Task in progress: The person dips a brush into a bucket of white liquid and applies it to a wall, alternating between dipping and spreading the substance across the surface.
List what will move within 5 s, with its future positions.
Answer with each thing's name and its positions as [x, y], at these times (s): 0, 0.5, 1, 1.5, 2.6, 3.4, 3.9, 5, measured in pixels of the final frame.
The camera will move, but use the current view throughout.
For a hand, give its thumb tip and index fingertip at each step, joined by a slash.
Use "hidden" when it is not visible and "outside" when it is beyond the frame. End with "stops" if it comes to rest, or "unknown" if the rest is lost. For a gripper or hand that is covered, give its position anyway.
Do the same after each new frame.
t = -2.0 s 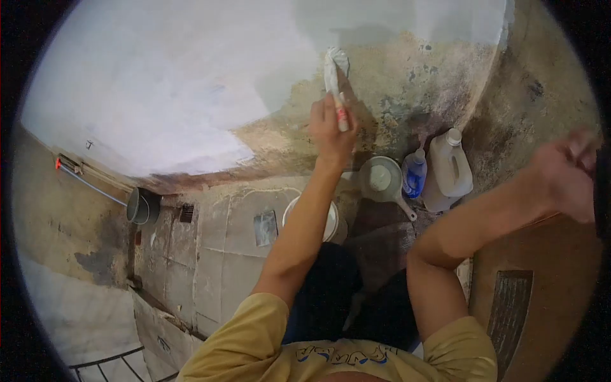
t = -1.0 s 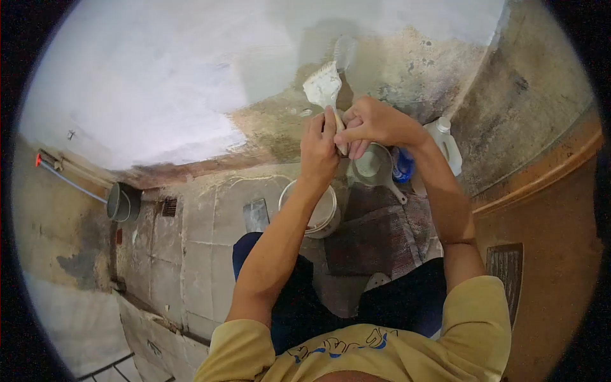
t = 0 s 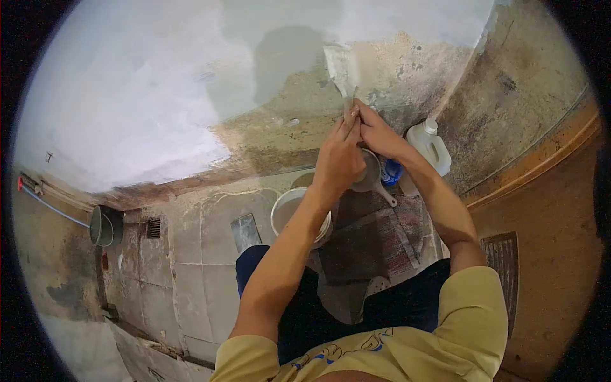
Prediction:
paint brush coated in white: [346, 82] [336, 85] [343, 69] [333, 72] [359, 63] [309, 88] [386, 84] [405, 89]
left hand: [354, 144]/[359, 112] [360, 156]/[360, 130] [397, 234]/[388, 224] [379, 197]/[369, 189] [366, 205]/[365, 197] [399, 250]/[397, 235] [386, 231]/[384, 216] [393, 257]/[391, 243]
right hand: [350, 118]/[341, 104] [349, 107]/[338, 109] [358, 82]/[366, 85] [340, 90]/[350, 95] [351, 82]/[352, 85] [335, 92]/[332, 108] [398, 104]/[404, 97] [418, 100]/[420, 95]

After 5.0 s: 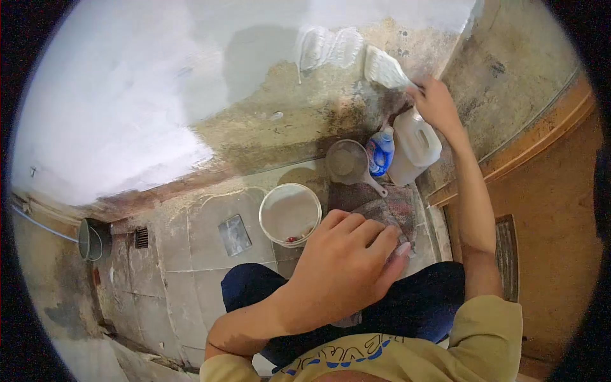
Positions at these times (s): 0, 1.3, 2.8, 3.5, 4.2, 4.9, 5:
paint brush coated in white: [392, 74] [369, 59] [396, 61] [197, 76] [344, 77] [234, 59] [251, 69]
left hand: [398, 248]/[395, 233] [395, 252]/[390, 236] [392, 256]/[387, 236] [408, 259]/[399, 249] [409, 263]/[395, 253] [409, 274]/[396, 264] [409, 277]/[395, 267]
right hand: [408, 85]/[408, 80] [383, 75]/[389, 76] [410, 68]/[414, 69] [216, 78]/[227, 78] [363, 88]/[366, 83] [254, 61]/[260, 58] [272, 72]/[279, 69]

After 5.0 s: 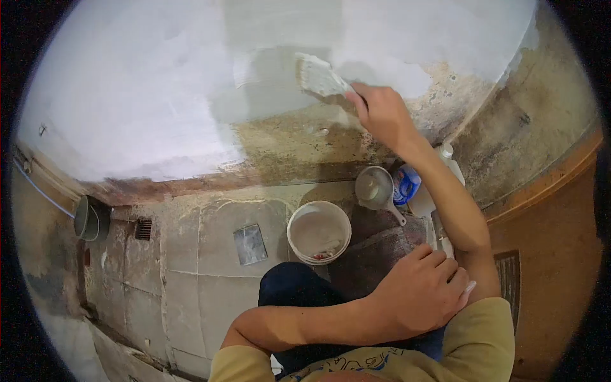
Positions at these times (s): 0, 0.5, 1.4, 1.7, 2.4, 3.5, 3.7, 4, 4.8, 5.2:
paint brush coated in white: [328, 82] [407, 92] [287, 67] [305, 65] [302, 67] [316, 91] [317, 104] [326, 88] [278, 75] [298, 68]
left hand: [464, 290]/[455, 281] [479, 297]/[472, 290] [466, 288]/[454, 280] [459, 274]/[447, 268] [462, 278]/[455, 265] [338, 127]/[354, 125] [328, 133]/[340, 137] [313, 112]/[305, 121] [266, 89]/[252, 100] [294, 97]/[289, 99]
right hand: [351, 91]/[354, 90] [416, 110]/[416, 112] [313, 76]/[314, 70] [331, 67]/[329, 62] [334, 78]/[331, 65] [346, 136]/[344, 109] [341, 156]/[340, 127] [338, 200]/[334, 182] [291, 221]/[283, 205] [282, 234]/[264, 220]

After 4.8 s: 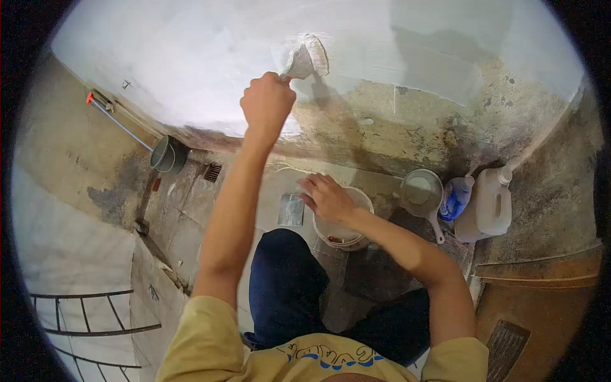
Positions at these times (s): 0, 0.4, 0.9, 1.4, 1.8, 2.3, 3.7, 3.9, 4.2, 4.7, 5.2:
paint brush coated in white: [300, 65] [312, 59] [315, 50] [302, 76] [290, 85] [290, 63] [320, 213] [321, 221] [319, 224] [312, 228] [305, 231]
left hand: [286, 77]/[276, 86] [307, 85]/[304, 87] [335, 71]/[330, 74] [289, 99]/[281, 105] [271, 106]/[265, 108] [274, 77]/[271, 76] [304, 221]/[303, 215] [305, 228]/[303, 224] [302, 231]/[300, 227] [295, 237]/[296, 230] [288, 242]/[288, 234]
right hand: [303, 195]/[300, 180] [279, 202]/[271, 187] [276, 201]/[273, 195] [326, 204]/[321, 197] [339, 198]/[337, 192] [339, 199]/[338, 194] [379, 203]/[387, 212] [371, 207]/[384, 217] [369, 209]/[382, 209] [366, 208]/[376, 214] [367, 209]/[375, 211]

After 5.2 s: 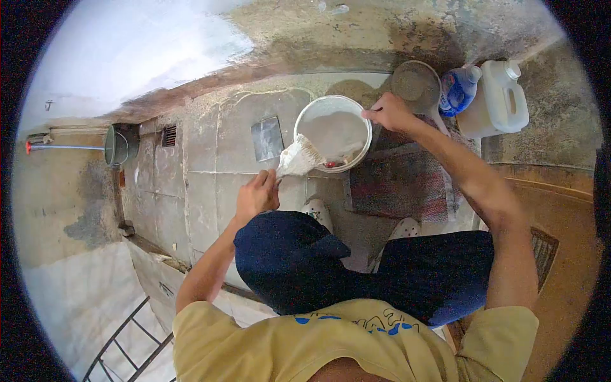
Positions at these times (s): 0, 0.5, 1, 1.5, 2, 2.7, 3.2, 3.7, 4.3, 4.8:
paint brush coated in white: [294, 160] [272, 164] [299, 155] [290, 175] [281, 132] [320, 146] [325, 143] [315, 107] [304, 14] outside
left hand: [277, 180]/[274, 172] [257, 182]/[254, 181] [285, 164]/[281, 179] [275, 188]/[271, 202] [258, 136]/[258, 132] [318, 130]/[322, 127] [315, 123]/[324, 122] [287, 97]/[293, 80] [278, 32]/[269, 17] outside
right hand: [362, 114]/[371, 115] [361, 113]/[372, 114] [360, 114]/[370, 113] [358, 112]/[371, 117] [358, 113]/[372, 117] [358, 112]/[367, 112] [358, 114]/[367, 111] [363, 102]/[377, 110] [400, 119]/[411, 110] [414, 135]/[411, 129]

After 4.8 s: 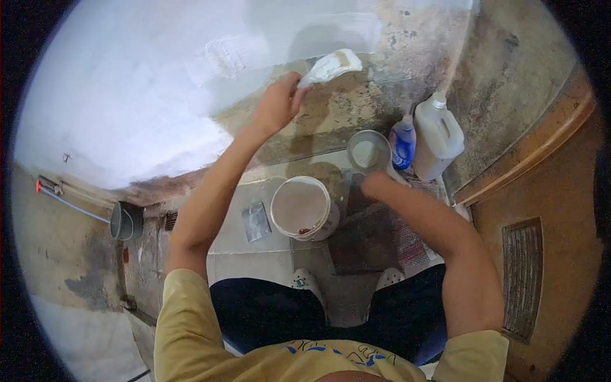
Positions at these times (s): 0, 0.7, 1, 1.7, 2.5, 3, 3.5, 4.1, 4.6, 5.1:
paint brush coated in white: [326, 69] [346, 16] [368, 24] [305, 31] [244, 61] [183, 86] [239, 79] [185, 91] [187, 74] [165, 111]
left hand: [308, 84]/[301, 77] [332, 25]/[313, 30] [353, 31]/[333, 37] [294, 42]/[279, 49] [230, 75]/[220, 82] [172, 100]/[167, 108] [221, 92]/[215, 97] [172, 108]/[167, 111] [174, 87]/[170, 94] [155, 126]/[152, 134]
right hand: [371, 192]/[368, 189] [345, 205]/[340, 202] [344, 203]/[338, 197] [344, 203]/[338, 195] [338, 201]/[338, 199] [359, 209]/[357, 207] [371, 206]/[369, 202] [372, 209]/[369, 203] [377, 202]/[377, 198] [382, 206]/[382, 197]

